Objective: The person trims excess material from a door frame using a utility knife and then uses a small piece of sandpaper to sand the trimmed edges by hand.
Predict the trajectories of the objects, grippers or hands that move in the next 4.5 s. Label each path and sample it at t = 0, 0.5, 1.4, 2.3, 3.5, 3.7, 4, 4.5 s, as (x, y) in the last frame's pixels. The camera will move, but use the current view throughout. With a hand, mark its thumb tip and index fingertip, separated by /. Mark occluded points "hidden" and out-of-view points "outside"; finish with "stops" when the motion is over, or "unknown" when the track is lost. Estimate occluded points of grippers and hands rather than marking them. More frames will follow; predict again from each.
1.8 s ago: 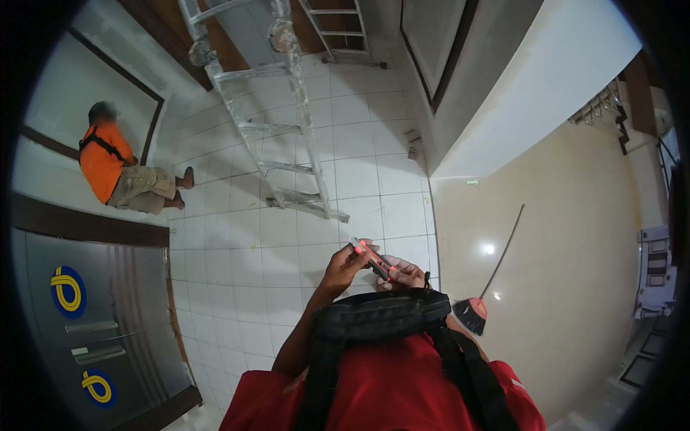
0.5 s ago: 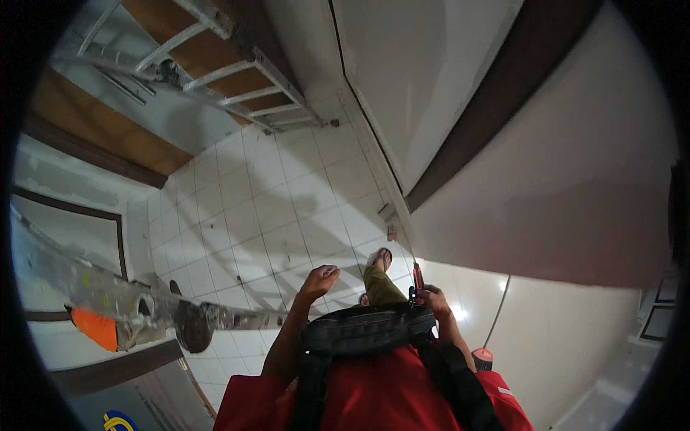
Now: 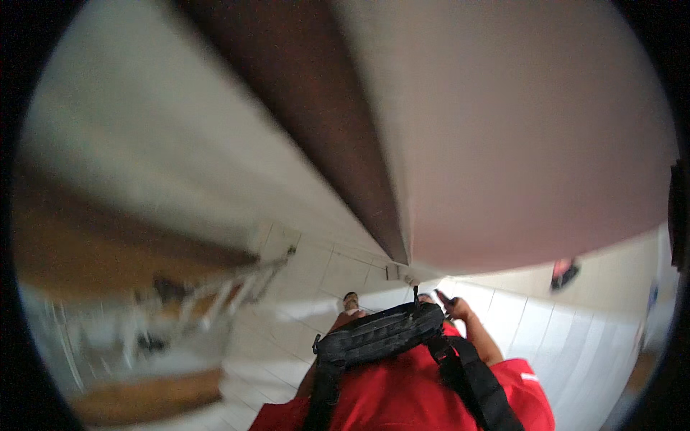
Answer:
red and black utility knife: (444, 300) (385, 348) (419, 298) (410, 270) stops
left hand: (364, 311)/(364, 309) (299, 281)/(295, 283) (397, 300)/(405, 296) (396, 274)/(403, 266) (394, 262)/(400, 262) stops
right hand: (443, 307)/(446, 311) (379, 348)/(377, 349) (423, 298)/(418, 295) (411, 267)/(405, 267) stops

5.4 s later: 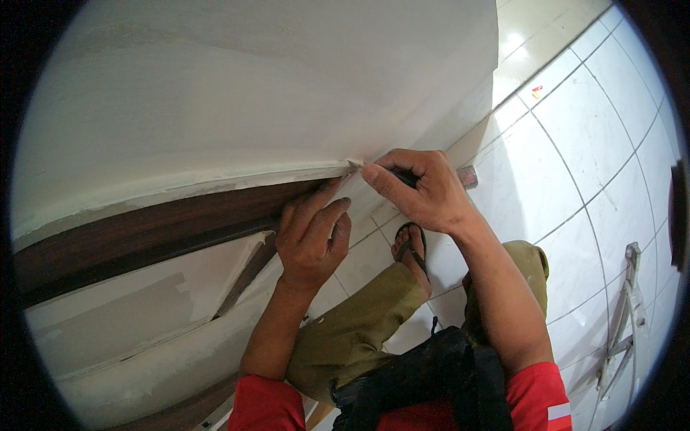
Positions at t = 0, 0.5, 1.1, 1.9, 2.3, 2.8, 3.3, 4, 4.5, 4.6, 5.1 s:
right hand: (369, 172)/(378, 179) (368, 175)/(377, 179) (372, 176)/(384, 180) (369, 177)/(377, 183) (367, 176)/(376, 182) (368, 178)/(378, 183) (376, 174)/(388, 178) (368, 174)/(379, 182) (376, 175)/(387, 183) (381, 174)/(391, 184) (371, 174)/(381, 183)

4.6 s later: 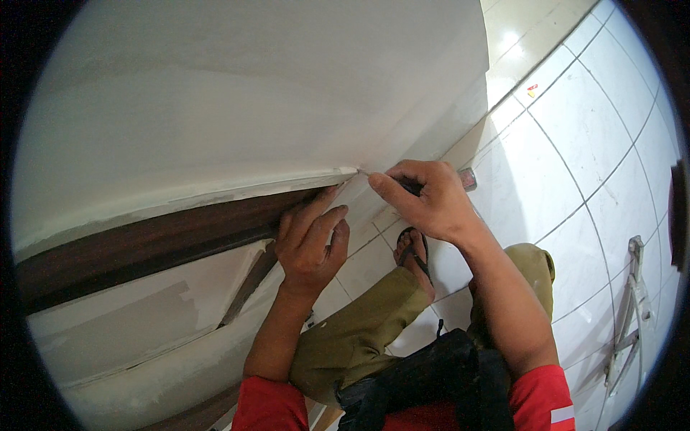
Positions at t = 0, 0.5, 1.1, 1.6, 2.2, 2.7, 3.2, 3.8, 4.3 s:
red and black utility knife: (403, 184) (386, 184) stops
right hand: (376, 180)/(388, 190) (365, 180)/(377, 189) (367, 184)/(380, 182) (374, 184)/(386, 190) (371, 180)/(382, 186) (365, 187)/(377, 183) (355, 186)/(369, 186) (361, 182)/(373, 185) (361, 184)/(369, 188)

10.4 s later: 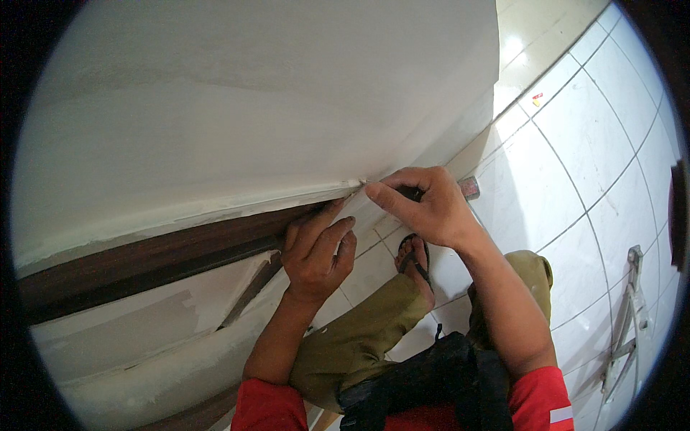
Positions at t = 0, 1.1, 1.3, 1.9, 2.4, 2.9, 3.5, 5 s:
red and black utility knife: (403, 193) (410, 191) (425, 186) (412, 162) (408, 164) stops
right hand: (372, 192)/(383, 200) (403, 174)/(400, 193) (407, 193)/(416, 188) (395, 173)/(406, 156) stops

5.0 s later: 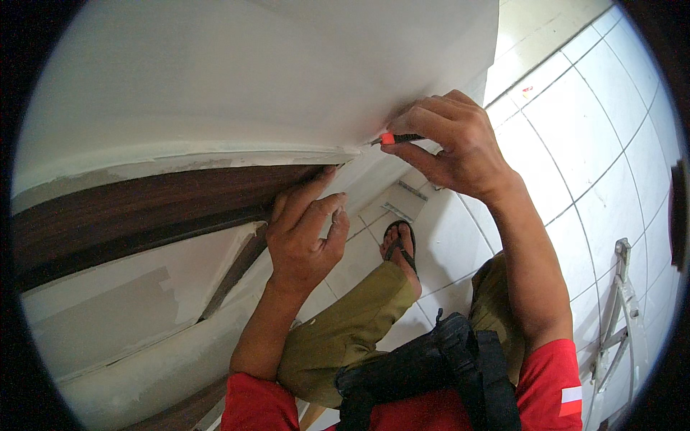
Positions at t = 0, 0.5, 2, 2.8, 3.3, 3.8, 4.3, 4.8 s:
red and black utility knife: (404, 138) (404, 139) (392, 187) (385, 190) stops
right hand: (393, 148)/(402, 134) (396, 148)/(401, 132) (387, 191)/(378, 167) (380, 189)/(372, 165) (384, 185)/(377, 168) (383, 189)/(378, 173) stops

